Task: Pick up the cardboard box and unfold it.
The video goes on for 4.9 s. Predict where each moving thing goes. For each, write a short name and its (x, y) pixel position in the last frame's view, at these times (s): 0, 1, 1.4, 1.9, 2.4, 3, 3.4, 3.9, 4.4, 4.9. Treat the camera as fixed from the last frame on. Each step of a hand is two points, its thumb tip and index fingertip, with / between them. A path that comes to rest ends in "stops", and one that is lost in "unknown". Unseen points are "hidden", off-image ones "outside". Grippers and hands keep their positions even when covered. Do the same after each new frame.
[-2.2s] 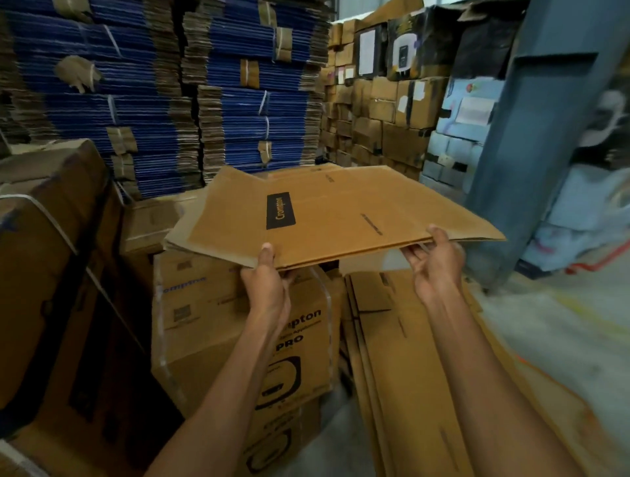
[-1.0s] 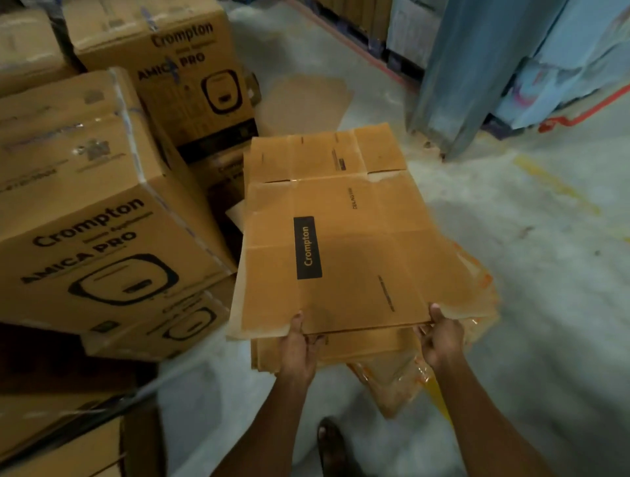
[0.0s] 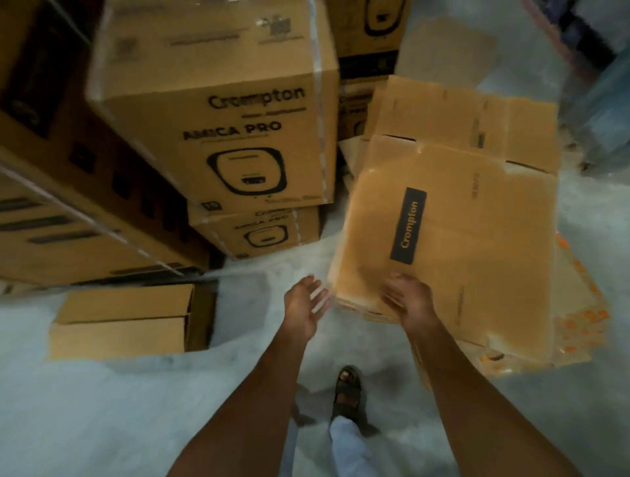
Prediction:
Crompton ceiling fan cardboard box: (133, 320) (105, 332) (88, 339) outside hidden hidden hidden outside outside outside
left hand: (313, 280)/(318, 278) (164, 344)/(166, 352) (122, 355)/(116, 369) outside unknown
right hand: (386, 281)/(387, 277) (165, 297)/(175, 287) (128, 306)/(142, 297) outside unknown

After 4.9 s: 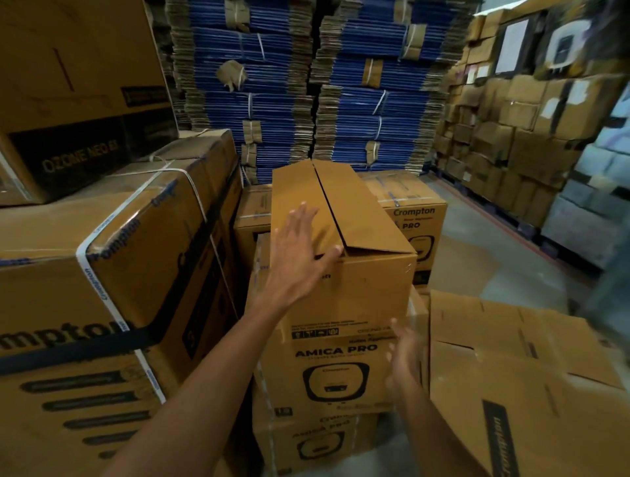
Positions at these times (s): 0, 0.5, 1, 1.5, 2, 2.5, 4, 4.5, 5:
Crompton ceiling fan cardboard box: (340, 251) (341, 244) (378, 199) (344, 226) (348, 245) (351, 241) (352, 249) (356, 250) (350, 248)
left hand: (339, 243)/(316, 204) (361, 283)/(354, 229) (356, 229)/(324, 171) (360, 287)/(323, 278) (339, 297)/(345, 305) (343, 234)/(334, 223) (387, 249)/(376, 201) (404, 240)/(415, 216) (395, 241)/(382, 260)
right hand: (390, 320)/(389, 321) (347, 311)/(359, 318) (407, 222)/(440, 205) (347, 219)/(336, 176) (341, 253)/(341, 249) (341, 247)/(359, 235) (386, 186)/(397, 201) (387, 198)/(394, 208) (364, 259)/(356, 249)

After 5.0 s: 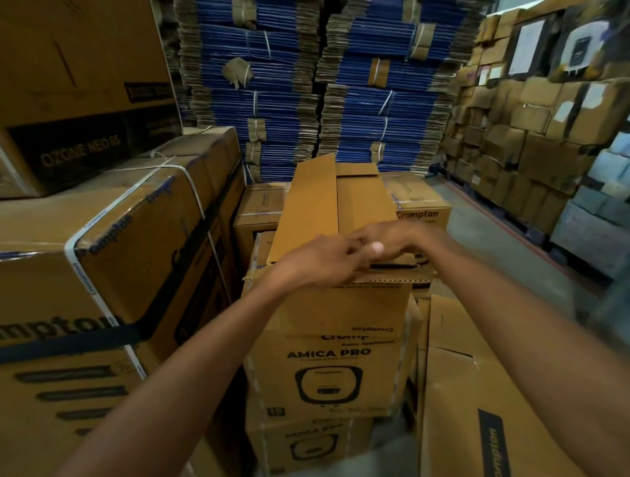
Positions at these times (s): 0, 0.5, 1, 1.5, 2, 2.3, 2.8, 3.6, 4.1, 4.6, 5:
Crompton ceiling fan cardboard box: (340, 251) (345, 256) (341, 253) (371, 254) (361, 232) (365, 237) (382, 238) (380, 230) (384, 231) (380, 226) (369, 221)
left hand: (382, 245)/(370, 264) (324, 222)/(325, 214) (283, 194)/(277, 208) (372, 213)/(365, 242) (314, 204)/(305, 165) (323, 201)/(302, 198) (334, 198)/(320, 214) (243, 222)/(245, 200) (242, 220)/(241, 195) (237, 223)/(240, 189) (234, 222)/(238, 189)
right hand: (355, 263)/(349, 252) (346, 276)/(349, 239) (358, 262)/(356, 241) (327, 166)/(339, 191) (421, 196)/(407, 192) (428, 203)/(418, 196) (353, 237)/(354, 213) (330, 258)/(338, 236) (333, 218)/(336, 229) (360, 157)/(358, 158) (359, 121)/(359, 128)

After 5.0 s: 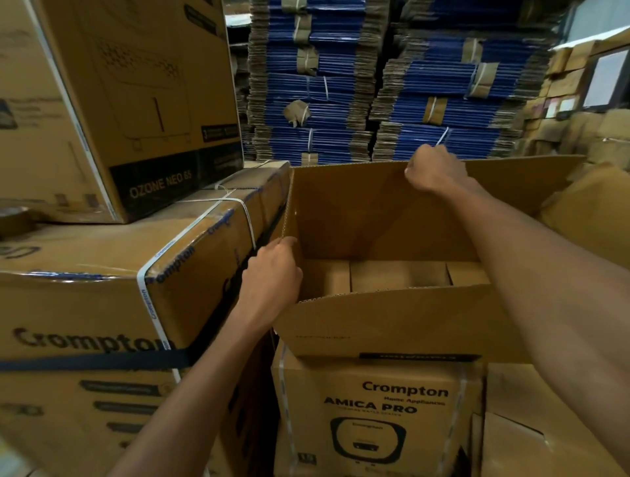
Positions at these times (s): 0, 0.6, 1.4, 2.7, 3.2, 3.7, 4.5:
Crompton ceiling fan cardboard box: (423, 270) (415, 272) (417, 270) (409, 288) (411, 247) (432, 249) (438, 242)
left hand: (285, 262)/(292, 230) (310, 211)/(306, 210) (327, 344)/(311, 326) (305, 289)/(291, 294) unknown
right hand: (417, 167)/(416, 173) (476, 206)/(468, 202) (515, 318)/(546, 309) (541, 288)/(554, 298) (536, 223)/(574, 220) (403, 274)/(406, 247) (411, 289)/(407, 281)

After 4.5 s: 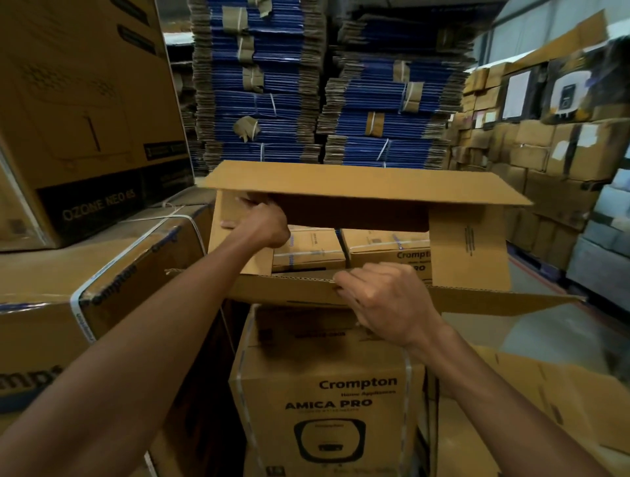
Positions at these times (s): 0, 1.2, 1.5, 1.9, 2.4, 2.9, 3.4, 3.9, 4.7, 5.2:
Crompton ceiling fan cardboard box: (364, 241) (350, 229) (357, 225) (365, 223) (369, 215) (339, 248) (334, 245) (327, 267) (340, 308) (358, 324)
left hand: (274, 232)/(270, 228) (230, 234)/(218, 191) (231, 231)/(222, 195) (243, 228)/(232, 192) (278, 234)/(292, 195) (347, 215)/(350, 228) (315, 256)/(313, 267) (276, 274)/(280, 265) (296, 358)/(293, 357) (312, 384)/(307, 378)
right hand: (338, 284)/(336, 277) (415, 262)/(425, 255) (494, 206)/(505, 206) (338, 290)/(373, 248) (366, 220)/(378, 226) (367, 183)/(365, 203) (337, 173)/(349, 177) (318, 276)/(306, 288) (403, 350)/(399, 353) (430, 380)/(424, 381)

